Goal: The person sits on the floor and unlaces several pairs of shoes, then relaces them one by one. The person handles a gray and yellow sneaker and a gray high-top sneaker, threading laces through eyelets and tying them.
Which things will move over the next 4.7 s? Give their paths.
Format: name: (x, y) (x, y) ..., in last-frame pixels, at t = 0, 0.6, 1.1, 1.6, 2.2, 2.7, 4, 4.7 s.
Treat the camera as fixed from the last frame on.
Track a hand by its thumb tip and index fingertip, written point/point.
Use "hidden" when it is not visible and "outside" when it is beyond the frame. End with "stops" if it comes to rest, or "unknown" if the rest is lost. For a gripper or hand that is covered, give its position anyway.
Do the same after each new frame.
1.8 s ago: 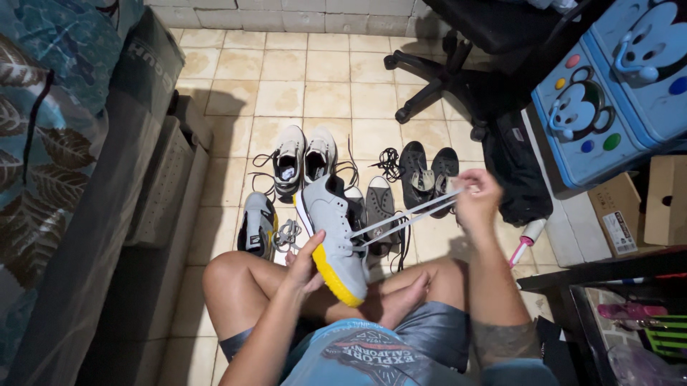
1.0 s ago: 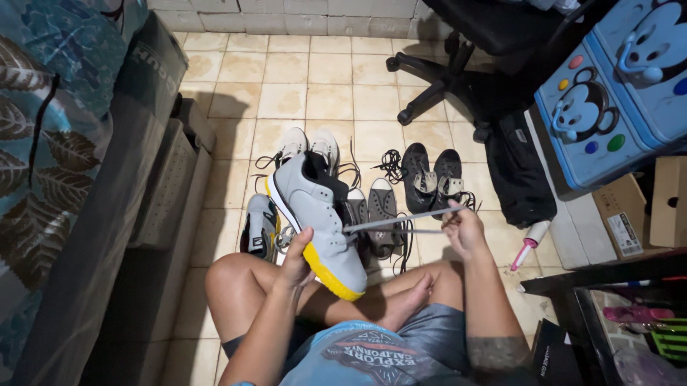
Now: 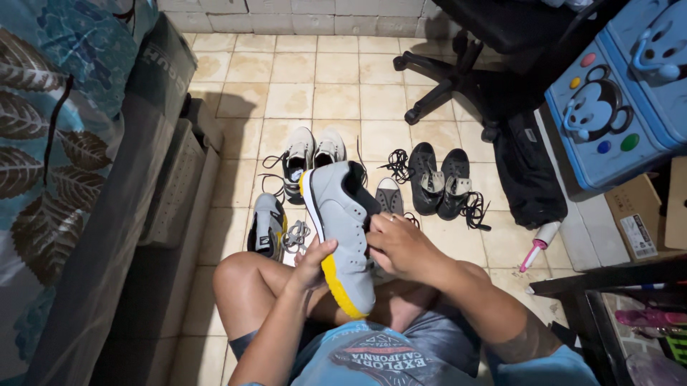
gray and yellow sneaker: (341, 236) (351, 229) (306, 225) (343, 236) (297, 229) (277, 226) (264, 221) (264, 221)
gray and yellow sneaker: (267, 225) (267, 225) (267, 225) (267, 225) (267, 225) hidden (216, 175) (231, 223)
gray shoelace: (367, 244) (441, 219) (406, 218) (361, 254) (506, 197) hidden (412, 243) (405, 252)
left hand: (334, 242)/(349, 226) (351, 230)/(340, 220) (296, 222)/(316, 216) (326, 225)/(350, 228) (288, 217)/(309, 220) (258, 219)/(289, 212) (204, 196)/(199, 195) (281, 257)/(281, 255)
right hand: (372, 248)/(368, 239) (515, 162)/(512, 172) (466, 211)/(472, 180) (360, 251)/(362, 248) outside/(682, 178) outside/(674, 174) (440, 210)/(431, 210) (422, 233)/(409, 245)

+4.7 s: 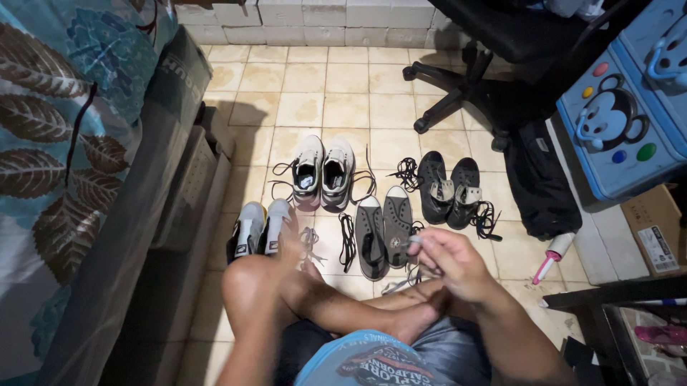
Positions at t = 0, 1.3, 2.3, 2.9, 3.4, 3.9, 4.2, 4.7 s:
gray shoelace: (413, 257) (218, 246) (215, 254) stops
gray high-top sneaker: (397, 225) (397, 225) (397, 225) (399, 221) (414, 221) (378, 191) (380, 196) (391, 218)
left hand: (295, 261)/(294, 260) (227, 208)/(201, 211) (410, 298)/(407, 250) (368, 243)/(365, 241) (380, 223)/(382, 233) (345, 178)/(403, 173) (343, 184)/(402, 185) (361, 189)/(398, 196)
right hand: (429, 240)/(417, 252) (410, 275)/(409, 272) (411, 292)/(415, 250) (386, 245)/(396, 236) (416, 202)/(408, 197) (388, 272)/(390, 262) (399, 269)/(401, 252) (388, 201)/(396, 197)

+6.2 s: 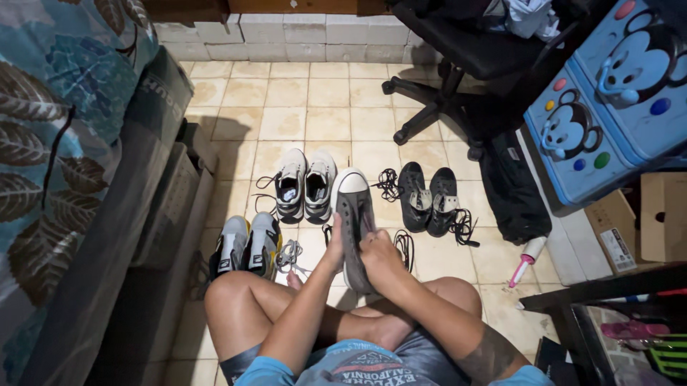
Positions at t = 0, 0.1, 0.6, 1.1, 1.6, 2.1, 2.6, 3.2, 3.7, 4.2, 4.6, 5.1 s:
gray high-top sneaker: (355, 227) (355, 229) (358, 235) (345, 242) (338, 251) (353, 262) (367, 266) (378, 271) stops
black shoelace: (405, 249) (405, 249) (405, 249) (405, 249) (393, 247) (396, 246) (385, 240) (405, 188) (407, 177) hidden (393, 186) (423, 191)
left hand: (337, 206)/(369, 209) (335, 207)/(368, 210) (354, 214)/(367, 215) (345, 225)/(356, 224) (338, 234)/(345, 232) (357, 239)/(355, 236) (367, 243)/(350, 230) (312, 190)/(309, 204) (256, 178)/(260, 188) (361, 221)/(367, 224) (334, 205)/(336, 216) (302, 189)/(305, 194)
right hand: (365, 257)/(362, 256) (370, 262)/(366, 254) (365, 274)/(360, 255) (389, 237)/(401, 238) (385, 238)/(379, 228) (393, 213)/(392, 215) (393, 213)/(392, 213) (492, 185)/(492, 192) (578, 165)/(570, 176) (375, 225)/(370, 217) (479, 196)/(477, 204) (529, 212)/(526, 224)

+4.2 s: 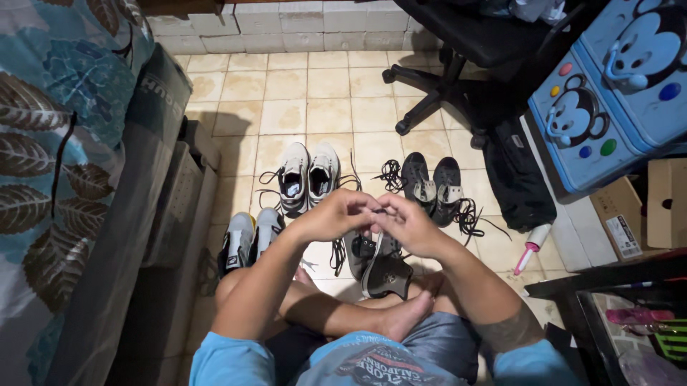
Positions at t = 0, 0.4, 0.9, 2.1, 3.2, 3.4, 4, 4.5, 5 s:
gray high-top sneaker: (386, 268) (386, 268) (386, 268) (386, 268) (409, 244) (402, 246) (376, 259) (383, 254) (385, 254)
black shoelace: (378, 212) (420, 188) (445, 198) (400, 199) (410, 187) (402, 201) (425, 200) (359, 215) (358, 215)
left hand: (372, 214)/(377, 216) (342, 198)/(345, 209) (308, 184)/(312, 188) (355, 196)/(361, 200) (419, 230)/(397, 212) (413, 237)/(389, 210) (381, 248)/(371, 223) (383, 236)/(369, 210) (386, 238)/(369, 210)
right hand: (386, 216)/(379, 209) (492, 182)/(489, 190) (545, 196)/(543, 208) (436, 201)/(436, 210) (502, 148)/(496, 144) (498, 158)/(495, 157) (507, 166)/(505, 165) (396, 223)/(398, 219) (392, 224)/(394, 219)

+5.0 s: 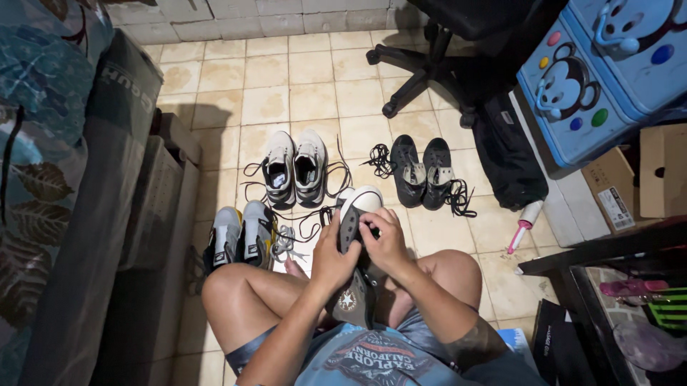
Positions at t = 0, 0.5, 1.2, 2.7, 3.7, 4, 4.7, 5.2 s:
gray high-top sneaker: (357, 257) (355, 257) (359, 236) (382, 223) (349, 239) (350, 239) (328, 242) (263, 215)
black shoelace: (316, 221) (313, 222) (333, 198) (280, 187) (333, 214) (330, 210) (358, 218) (406, 171)
left hand: (354, 242)/(335, 211) (348, 239)/(334, 211) (338, 209)/(332, 193) (174, 182)/(179, 180) (291, 195)/(309, 187) (280, 201)/(304, 199) (299, 198)/(311, 217) (225, 172)/(247, 188)
right hand: (361, 225)/(363, 220) (360, 224)/(360, 219) (350, 203)/(351, 198) (382, 212)/(378, 202) (354, 234)/(352, 225) (354, 235)/(352, 226) (391, 225)/(391, 232) (541, 159)/(536, 168)

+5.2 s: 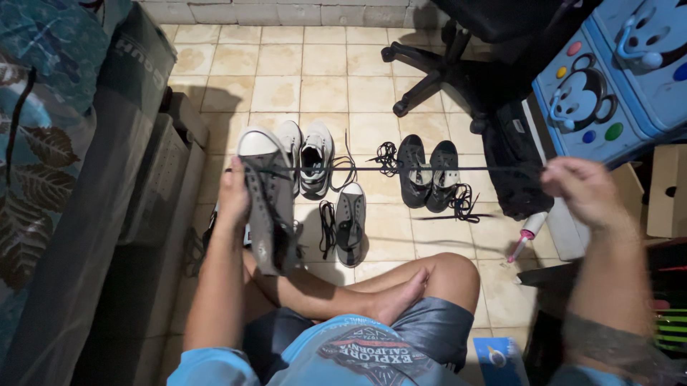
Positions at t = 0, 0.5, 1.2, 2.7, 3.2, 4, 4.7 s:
gray high-top sneaker: (268, 199) (223, 196) (348, 255) (352, 261) (295, 221) (338, 257) (342, 270)
black shoelace: (413, 168) (456, 156) (353, 220) (361, 227) (387, 216) (365, 249) (362, 224)
left hand: (234, 155)/(254, 173) (183, 152)/(216, 163) (328, 195)/(345, 204) (342, 212)/(366, 222) (274, 179)/(297, 186) (345, 205)/(361, 222) (354, 218)/(372, 234)
right hand: (550, 167)/(544, 175) (632, 150)/(623, 155) (366, 205)/(359, 197) (371, 211)/(365, 211) (456, 235)/(455, 246) (442, 166)/(433, 163) (371, 235)/(370, 229)

